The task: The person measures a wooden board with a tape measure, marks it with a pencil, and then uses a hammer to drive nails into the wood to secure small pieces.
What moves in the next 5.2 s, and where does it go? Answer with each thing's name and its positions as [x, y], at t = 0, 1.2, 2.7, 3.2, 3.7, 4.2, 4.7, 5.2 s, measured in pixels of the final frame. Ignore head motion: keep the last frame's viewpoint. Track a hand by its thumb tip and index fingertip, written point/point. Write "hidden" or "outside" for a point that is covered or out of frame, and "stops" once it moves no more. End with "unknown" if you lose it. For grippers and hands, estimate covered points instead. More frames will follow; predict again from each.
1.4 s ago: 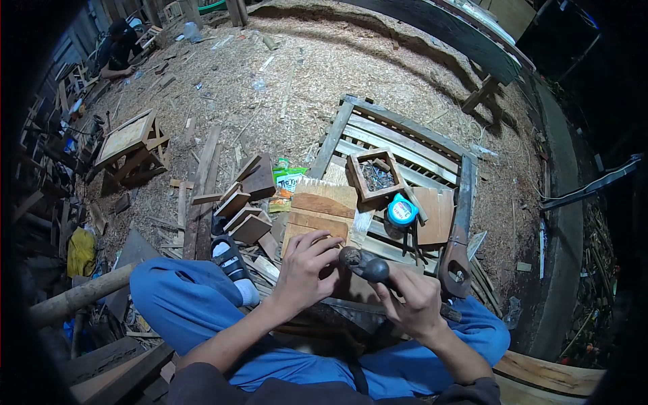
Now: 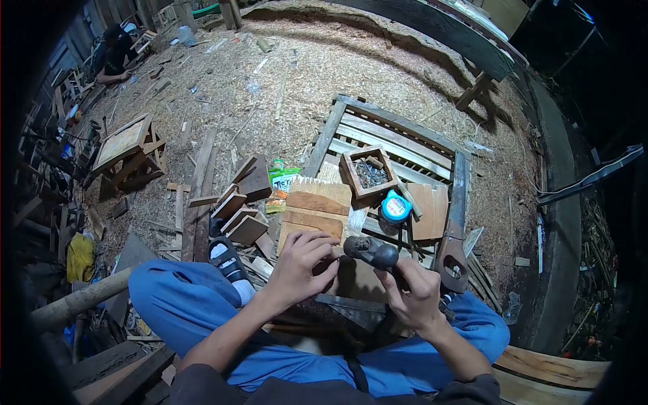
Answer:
ball-peen hammer: [385, 262] [379, 265] [376, 264] [383, 259] [374, 265] [372, 286] [364, 284] [372, 283]
small pale wooden strip: [335, 254] hidden hidden [339, 262] [333, 271] hidden hidden hidden
left hand: [333, 264]/[328, 258] [333, 265]/[335, 254] [332, 261]/[336, 249] [333, 265]/[333, 257] [327, 275]/[327, 267] [321, 282]/[328, 268] stops
right hand: [380, 271]/[387, 262] [376, 276]/[382, 259] [375, 279]/[379, 255] [378, 272]/[386, 253] [371, 277]/[377, 261] [368, 297]/[370, 275] [365, 297]/[367, 273] [368, 294]/[371, 276]

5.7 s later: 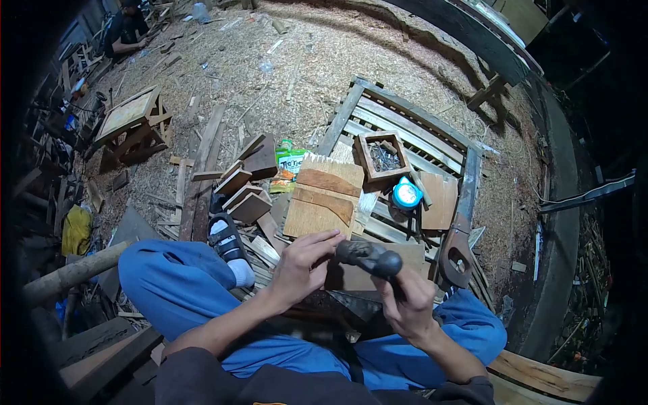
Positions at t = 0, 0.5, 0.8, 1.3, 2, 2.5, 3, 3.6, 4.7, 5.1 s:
left hand: [325, 262]/[344, 239] [332, 260]/[339, 249] [334, 259]/[339, 249] [337, 258]/[337, 247] [332, 256]/[336, 245] [329, 260]/[327, 253] stops

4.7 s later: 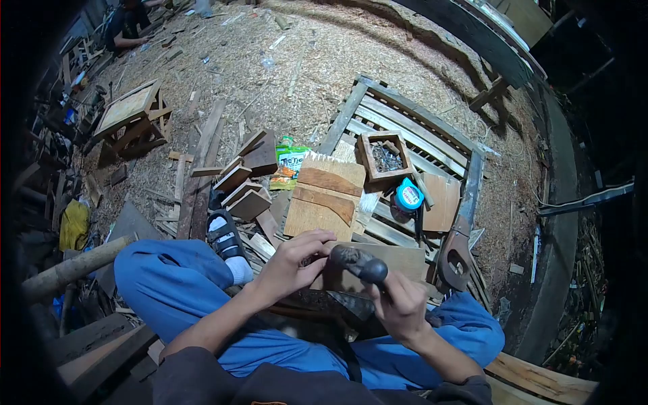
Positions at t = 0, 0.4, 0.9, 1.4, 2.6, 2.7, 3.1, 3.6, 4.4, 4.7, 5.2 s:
ball-peen hammer: [374, 273] [390, 269] [387, 263] [385, 267] [390, 253] stops
right hand: [374, 287]/[378, 264] [381, 280]/[388, 260] [380, 276]/[387, 258] [379, 277]/[385, 262] [386, 266]/[392, 243] [385, 266]/[392, 244] [385, 267]/[391, 244] [384, 267]/[390, 243] [385, 267]/[392, 245] [385, 266]/[392, 245] [382, 270]/[390, 251]

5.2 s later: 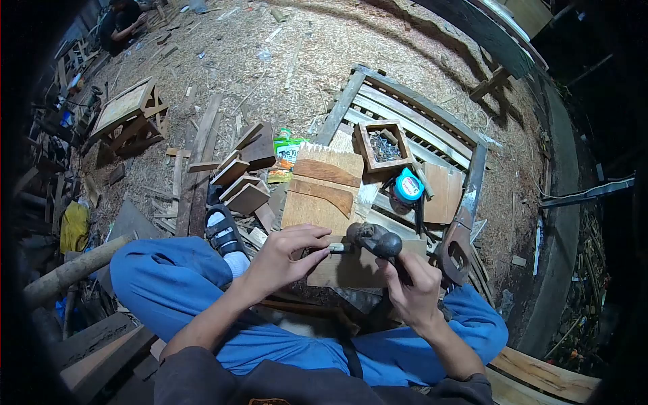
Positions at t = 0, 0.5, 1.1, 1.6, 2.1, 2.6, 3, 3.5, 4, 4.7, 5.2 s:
ball-peen hammer: [387, 250] [381, 264] [374, 264] [399, 269] [393, 268] [369, 272] [380, 262] [393, 277] [390, 266] [374, 266] [394, 255]
left hand: [324, 255]/[327, 242] [323, 255]/[328, 241] [318, 256]/[324, 242] [324, 255]/[326, 243] [324, 254]/[325, 243] [322, 254]/[327, 242] [324, 255]/[326, 242] [322, 255]/[325, 243] [324, 253]/[326, 242] [324, 255]/[327, 242] [319, 291]/[333, 236]
right hand: [382, 264]/[390, 245] [374, 273]/[379, 266] [371, 278]/[374, 264] [382, 277]/[388, 261] [378, 280]/[386, 263] [374, 286]/[378, 262] [377, 278]/[382, 256] [377, 288]/[388, 261] [380, 278]/[386, 253] [368, 284]/[375, 262] [383, 273]/[392, 253]

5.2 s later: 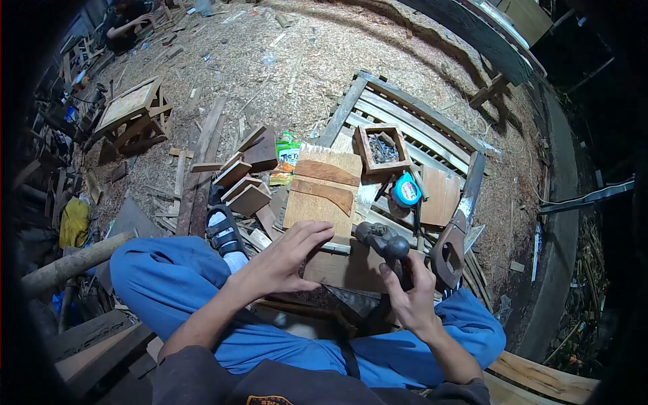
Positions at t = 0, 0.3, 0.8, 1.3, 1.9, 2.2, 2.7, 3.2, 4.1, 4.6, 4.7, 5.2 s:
ball-peen hammer: [393, 252] [385, 259] [370, 258] [414, 274] [387, 255] [383, 270] [388, 259] [360, 266] [381, 250] [377, 249] [377, 248] [415, 223]
flat brown rectangular board: [356, 266] [357, 266] [353, 267] [350, 260] [352, 262] [345, 263] [356, 264] [368, 262] [366, 259] [369, 261] [369, 261] [375, 244]
small pale wooden strip: [335, 247] [334, 243] [327, 242] [335, 243] [331, 243] [329, 242] [332, 242] [327, 241] [338, 245] [338, 244] [339, 243] [336, 222]
left hand: [319, 287]/[333, 233] [318, 282]/[331, 219] [320, 285]/[330, 213] [322, 284]/[330, 212] [319, 283]/[329, 210] [321, 285]/[327, 208] [322, 284]/[329, 210] [321, 287]/[327, 210] [324, 254]/[327, 240] [328, 277]/[335, 233] [326, 290]/[339, 229] [320, 270]/[333, 221]
right hand: [382, 270]/[391, 251] [375, 276]/[382, 253] [363, 276]/[369, 255] [383, 282]/[396, 265] [374, 271]/[382, 256] [371, 280]/[380, 258] [378, 274]/[384, 249] [361, 278]/[364, 250] [379, 260]/[389, 235] [376, 260]/[388, 233] [376, 259]/[388, 233] [408, 230]/[423, 209]

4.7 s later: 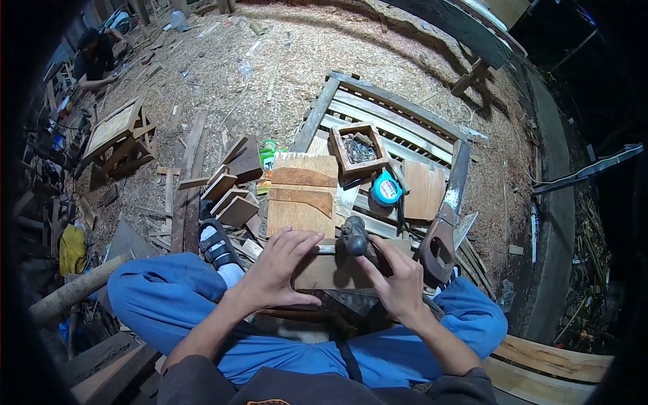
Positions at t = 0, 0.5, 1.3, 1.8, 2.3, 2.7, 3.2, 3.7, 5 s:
ball-peen hammer: [363, 248] [399, 219] [417, 212] [415, 222] stops
flat brown rectangular board: [347, 265] [348, 246] [354, 237] [349, 238] [344, 235] [346, 233] [345, 237] hidden [334, 249]
small pale wooden strip: [322, 248] [316, 228] hidden hidden hidden hidden hidden hidden hidden
left hand: [315, 295]/[320, 234] [306, 276]/[313, 227] [321, 219]/[322, 193] [333, 210]/[334, 191] [330, 205]/[331, 189] stops
right hand: [362, 260]/[371, 233] [390, 228]/[404, 205] [394, 191]/[405, 175] [357, 182]/[359, 166] [355, 158]/[361, 154] [359, 153]/[363, 150] [358, 160]/[360, 154] [357, 155]/[362, 152] [335, 233]/[332, 220]

